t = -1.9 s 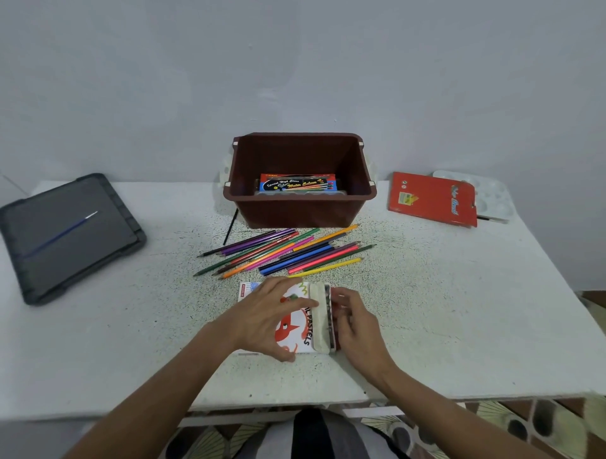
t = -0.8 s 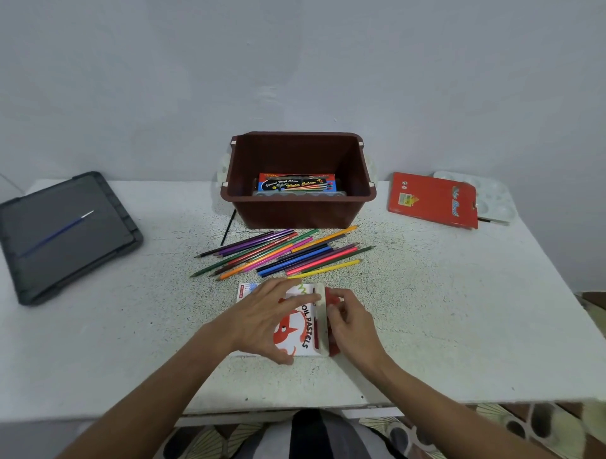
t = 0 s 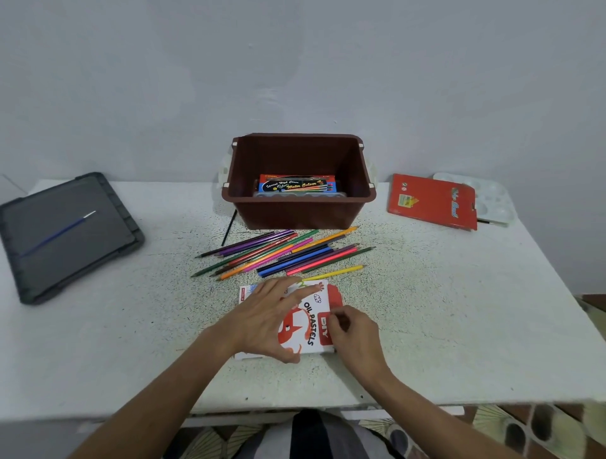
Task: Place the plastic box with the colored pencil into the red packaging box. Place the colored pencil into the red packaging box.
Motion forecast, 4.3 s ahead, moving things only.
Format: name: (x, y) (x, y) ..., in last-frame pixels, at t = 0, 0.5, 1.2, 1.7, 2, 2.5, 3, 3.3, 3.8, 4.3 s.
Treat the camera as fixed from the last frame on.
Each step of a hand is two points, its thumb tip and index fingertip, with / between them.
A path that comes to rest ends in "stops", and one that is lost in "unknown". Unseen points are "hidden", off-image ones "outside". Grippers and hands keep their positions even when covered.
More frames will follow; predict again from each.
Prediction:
white oil pastels box: (289, 319) (290, 320) (290, 317) (299, 301) (308, 245) (307, 177) (301, 188) (299, 190) (304, 184) (302, 184)
left hand: (302, 358)/(315, 284) (307, 344)/(305, 286) (269, 299)/(254, 284) (274, 285)/(262, 279) (269, 226)/(264, 217) (278, 146)/(274, 144) (290, 173)/(279, 166) (292, 182)/(281, 176) (319, 160)/(323, 154) (423, 159)/(431, 156)
right hand: (333, 314)/(326, 316) (328, 314)/(324, 317) (327, 309)/(323, 316) (337, 278)/(336, 283) (355, 216)/(354, 219) (342, 150)/(340, 161) (319, 166)/(323, 175) (314, 176)/(320, 183) (337, 156)/(338, 148) (460, 167)/(455, 162)

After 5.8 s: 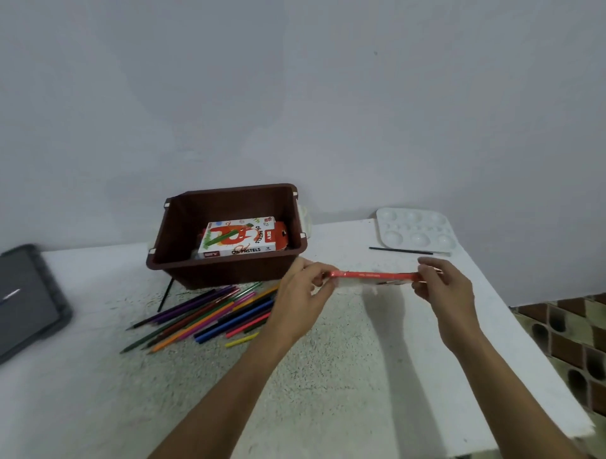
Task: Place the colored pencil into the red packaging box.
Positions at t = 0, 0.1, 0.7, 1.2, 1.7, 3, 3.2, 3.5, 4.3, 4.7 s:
red colored pencil packaging box: (375, 277) (363, 282) (260, 369) (237, 399) (229, 389) (226, 381) stops
yellow colored pencil: (242, 340) (242, 340) (242, 340) (242, 340) (238, 338) (276, 386) (241, 410) (248, 414) hidden hidden
dark green colored pencil: (289, 311) (289, 311) (289, 311) (289, 311) (289, 311) (289, 311) (289, 311) (289, 311) (286, 310) (302, 313)
left hand: (335, 278)/(338, 269) (322, 279)/(325, 271) (212, 349)/(209, 324) (205, 437)/(203, 362) (204, 443)/(206, 367) (206, 433)/(202, 362) stops
right hand: (422, 266)/(416, 259) (414, 263)/(412, 251) (298, 323)/(289, 317) (267, 356)/(257, 350) (264, 342)/(254, 340) (322, 385)/(305, 369) (268, 415)/(266, 401) (286, 406)/(286, 394) (315, 320)/(304, 289) (342, 327)/(332, 314)

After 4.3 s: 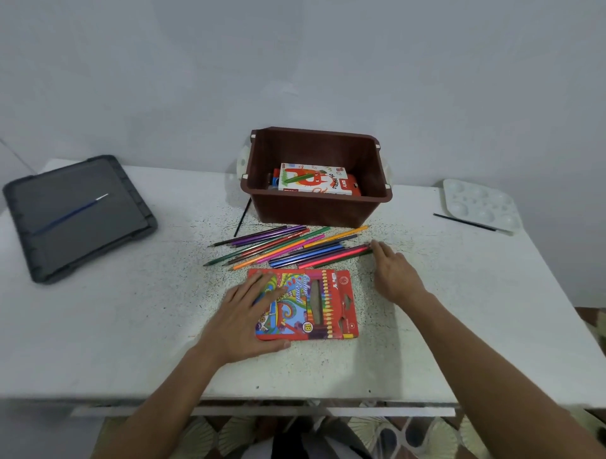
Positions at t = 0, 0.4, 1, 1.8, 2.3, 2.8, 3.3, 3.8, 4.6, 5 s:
dark green colored pencil: (348, 257) (364, 263) (369, 318) hidden hidden hidden hidden hidden hidden hidden
bright pink colored pencil: (333, 257) (333, 257) (333, 257) (333, 257) (335, 266) (366, 280) (371, 313) (345, 323) hidden hidden
plum colored pencil: (334, 254) (334, 254) (334, 254) (334, 254) (334, 254) (334, 254) (334, 254) (334, 254) (333, 255) (345, 262)
right hand: (383, 268)/(375, 239) (409, 278)/(400, 265) (410, 329)/(397, 310) (374, 288)/(367, 273) (364, 270)/(365, 258) (413, 291)/(402, 279) (411, 325)/(398, 310) (358, 328)/(352, 318) (374, 267)/(368, 243) (382, 263)/(382, 257)

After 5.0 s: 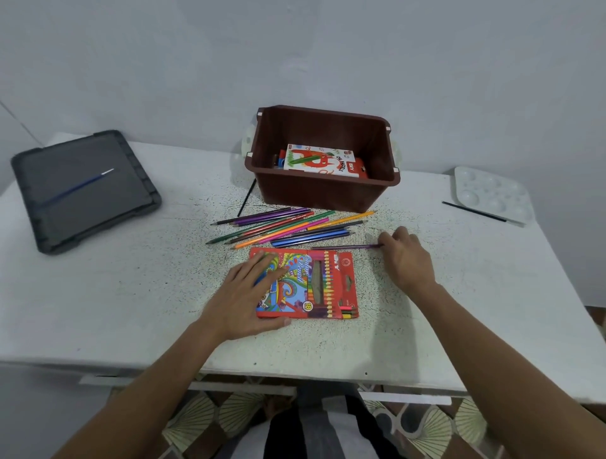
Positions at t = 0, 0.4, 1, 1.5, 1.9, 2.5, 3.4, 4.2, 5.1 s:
plum colored pencil: (348, 247) (387, 291) (351, 302) hidden hidden hidden hidden hidden hidden
navy colored pencil: (308, 236) (308, 236) (308, 236) (308, 236) (309, 235) (351, 247) (354, 290) hidden hidden
blue colored pencil: (312, 239) (312, 239) (312, 239) (312, 239) (312, 239) (312, 239) (312, 239) (312, 239) (360, 254)
right hand: (386, 249)/(387, 243) (429, 292)/(424, 280) (366, 307)/(362, 299) (365, 294)/(353, 285) (361, 242)/(353, 229) (395, 259)/(394, 253) (374, 301)/(370, 287) (367, 256)/(361, 243) (400, 254)/(394, 245)

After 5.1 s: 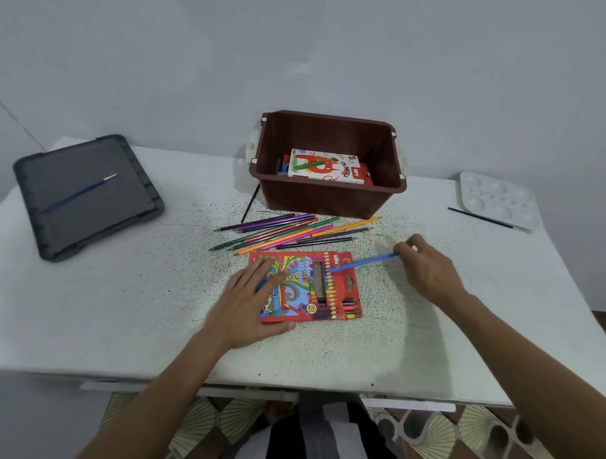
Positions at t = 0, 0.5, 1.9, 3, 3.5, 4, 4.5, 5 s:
blue colored pencil: (365, 261) (376, 282) hidden hidden hidden hidden hidden hidden
black colored pencil: (318, 242) (318, 242) (325, 248) (369, 286) (350, 294) hidden hidden hidden
gray colored pencil: (334, 235) (334, 235) (334, 235) (334, 235) (334, 235) (334, 235) (333, 239) (371, 251)
right hand: (406, 261)/(400, 252) (412, 288)/(403, 276) (354, 252)/(357, 242) (399, 295)/(390, 283) (358, 306)/(351, 288) (364, 264)/(364, 246) (372, 252)/(364, 228) (421, 259)/(407, 243)

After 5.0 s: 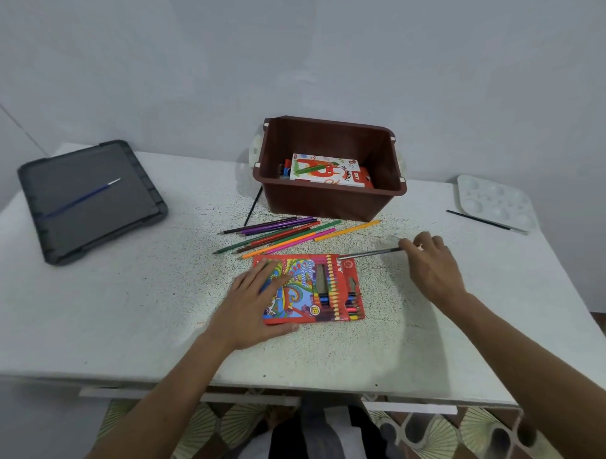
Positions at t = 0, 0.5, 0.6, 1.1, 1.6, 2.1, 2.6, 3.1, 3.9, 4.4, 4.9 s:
gray colored pencil: (372, 253) (378, 283) (372, 285) (354, 292) hidden hidden hidden hidden hidden hidden hidden
yellow-orange colored pencil: (347, 230) (347, 230) (347, 230) (347, 230) (347, 230) (351, 241) (374, 260) (347, 276) (347, 280) (345, 281) (341, 280)
right hand: (422, 261)/(408, 246) (417, 291)/(405, 273) (398, 294)/(391, 281) (364, 307)/(350, 288) (374, 258)/(367, 241) (381, 244)/(373, 230) (407, 259)/(398, 253) (379, 285)/(362, 269) (362, 292)/(358, 279) (350, 292)/(344, 279) (341, 250)/(337, 233)

